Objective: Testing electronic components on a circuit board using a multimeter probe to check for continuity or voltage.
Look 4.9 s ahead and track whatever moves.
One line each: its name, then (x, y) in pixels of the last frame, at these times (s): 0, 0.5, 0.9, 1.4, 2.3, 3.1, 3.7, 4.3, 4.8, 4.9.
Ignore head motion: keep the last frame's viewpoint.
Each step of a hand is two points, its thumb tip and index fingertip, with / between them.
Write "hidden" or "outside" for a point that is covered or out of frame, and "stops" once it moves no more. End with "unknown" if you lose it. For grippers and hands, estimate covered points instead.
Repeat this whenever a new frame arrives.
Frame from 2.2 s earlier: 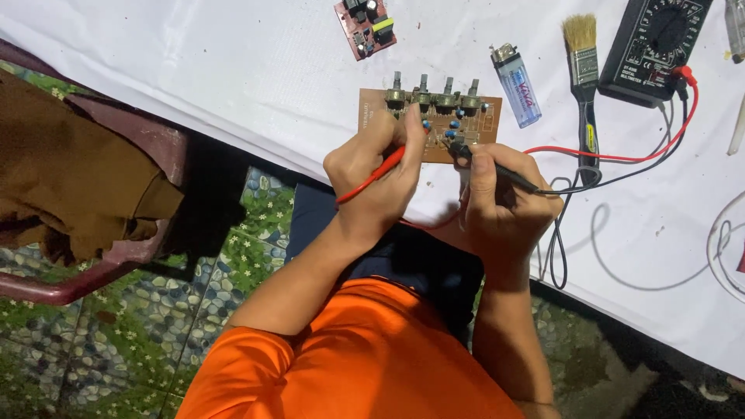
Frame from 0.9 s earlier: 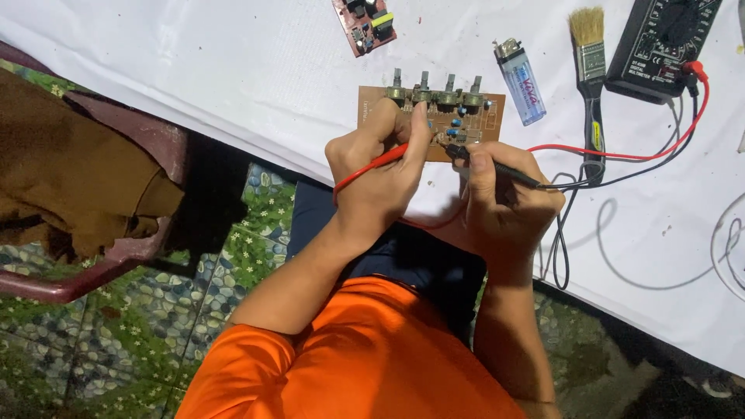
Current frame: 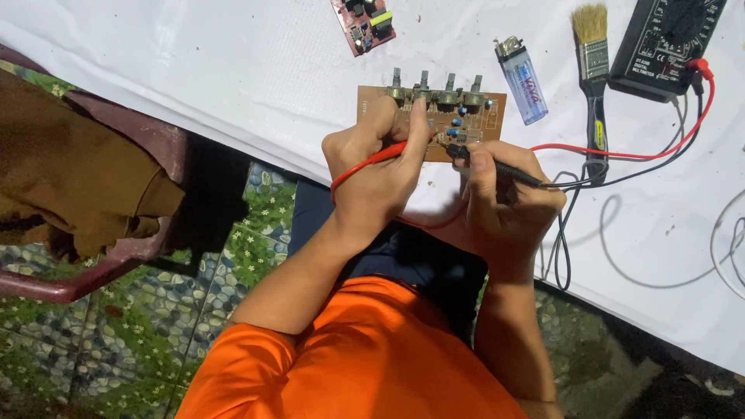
red multimeter probe: (395, 150) (393, 148) (384, 149) (372, 156) (364, 126) (393, 134) (406, 136) (439, 133) stops
black multimeter probe: (496, 166) (497, 166) (498, 169) (494, 162) (486, 137) (547, 141) (530, 139) stops
left hand: (419, 101)/(395, 156) (416, 100)/(392, 158) (401, 96)/(381, 157) (387, 107)/(371, 167) (379, 78)/(358, 135) (417, 87)/(387, 139) (432, 90)/(402, 141) (468, 86)/(437, 135) (497, 98)/(426, 148) (490, 98)/(428, 150)
right hand: (484, 146)/(469, 152) (485, 147)/(471, 150) (488, 149)/(472, 152) (486, 142)/(470, 146) (473, 124)/(474, 126) (541, 125)/(537, 132) (526, 126)/(522, 129) (525, 125)/(519, 128) stops

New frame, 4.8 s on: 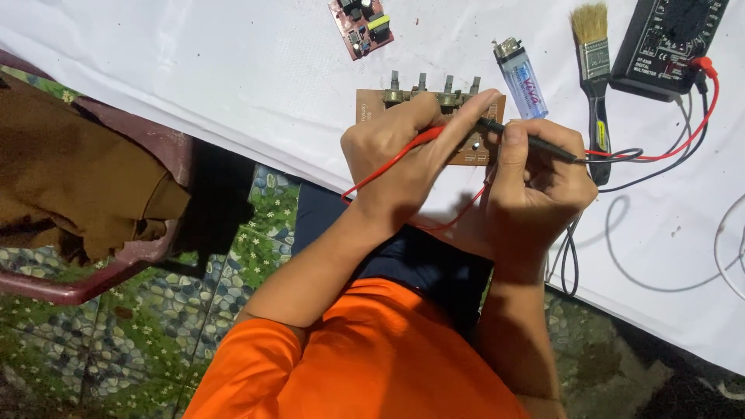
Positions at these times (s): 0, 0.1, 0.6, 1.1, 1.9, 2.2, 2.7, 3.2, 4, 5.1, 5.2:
red multimeter probe: (435, 133) (432, 136) (430, 134) (424, 130) (420, 127) (421, 126) (415, 128) (412, 131) (426, 103) stops
left hand: (490, 101)/(421, 151) (484, 101)/(423, 153) (476, 91)/(414, 156) (471, 91)/(421, 147) (453, 87)/(429, 138) (451, 85)/(430, 140) (443, 85)/(425, 137) (437, 83)/(418, 140) (436, 71)/(421, 114) (438, 65)/(412, 118) (440, 64)/(414, 118)

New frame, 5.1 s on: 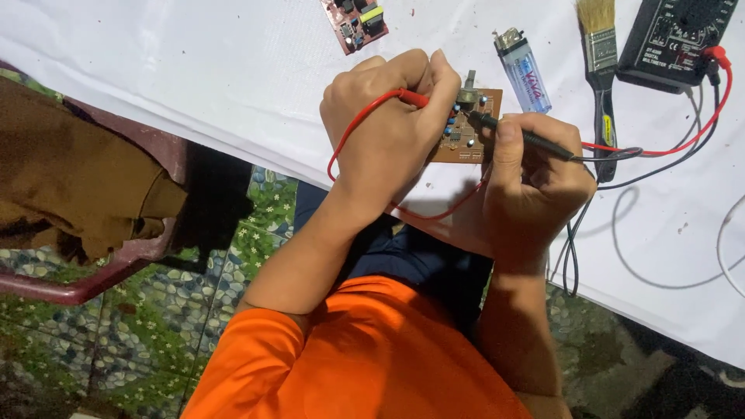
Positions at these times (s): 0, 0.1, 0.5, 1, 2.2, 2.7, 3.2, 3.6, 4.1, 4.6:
red multimeter probe: (418, 100) (418, 101) (419, 101) (418, 100) (397, 103) (397, 106) (404, 111) (404, 112) (371, 132) (344, 143)
black multimeter probe: (521, 136) (521, 136) (522, 136) (522, 137) (509, 142) (506, 141) (506, 140) (507, 140) (507, 150) (473, 166)
left hand: (436, 60)/(409, 117) (438, 59)/(410, 117) (437, 60)/(410, 117) (437, 60)/(408, 117) (410, 53)/(383, 120) (411, 57)/(390, 123) (416, 62)/(397, 125) (418, 64)/(398, 127) (382, 76)/(361, 151) (351, 88)/(334, 166)
right hand: (514, 119)/(508, 124) (512, 121)/(508, 123) (514, 121)/(508, 123) (512, 122)/(507, 124) (501, 125)/(497, 127) (499, 125)/(496, 127) (499, 126)/(495, 130) (499, 125)/(493, 129) (500, 136)/(493, 139) (460, 158)/(460, 156)

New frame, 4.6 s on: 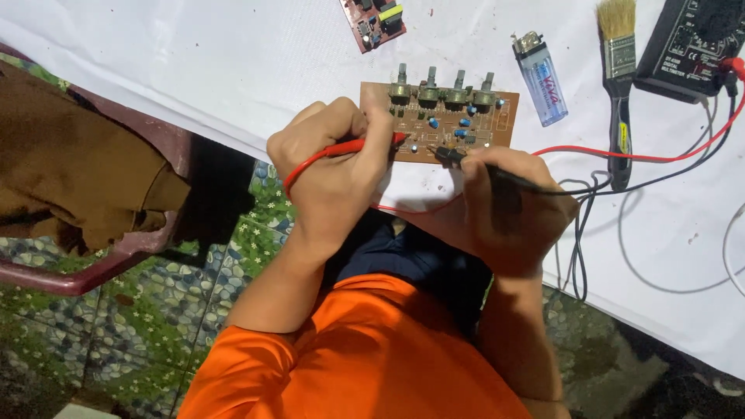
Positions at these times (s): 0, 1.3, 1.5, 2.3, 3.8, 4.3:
black multimeter probe: (489, 171) (477, 151) stops
right hand: (476, 163)/(475, 160) (469, 140)/(461, 148) (468, 141)/(461, 147) (464, 143)/(458, 146) (462, 137)/(451, 147) (462, 139)/(452, 147)

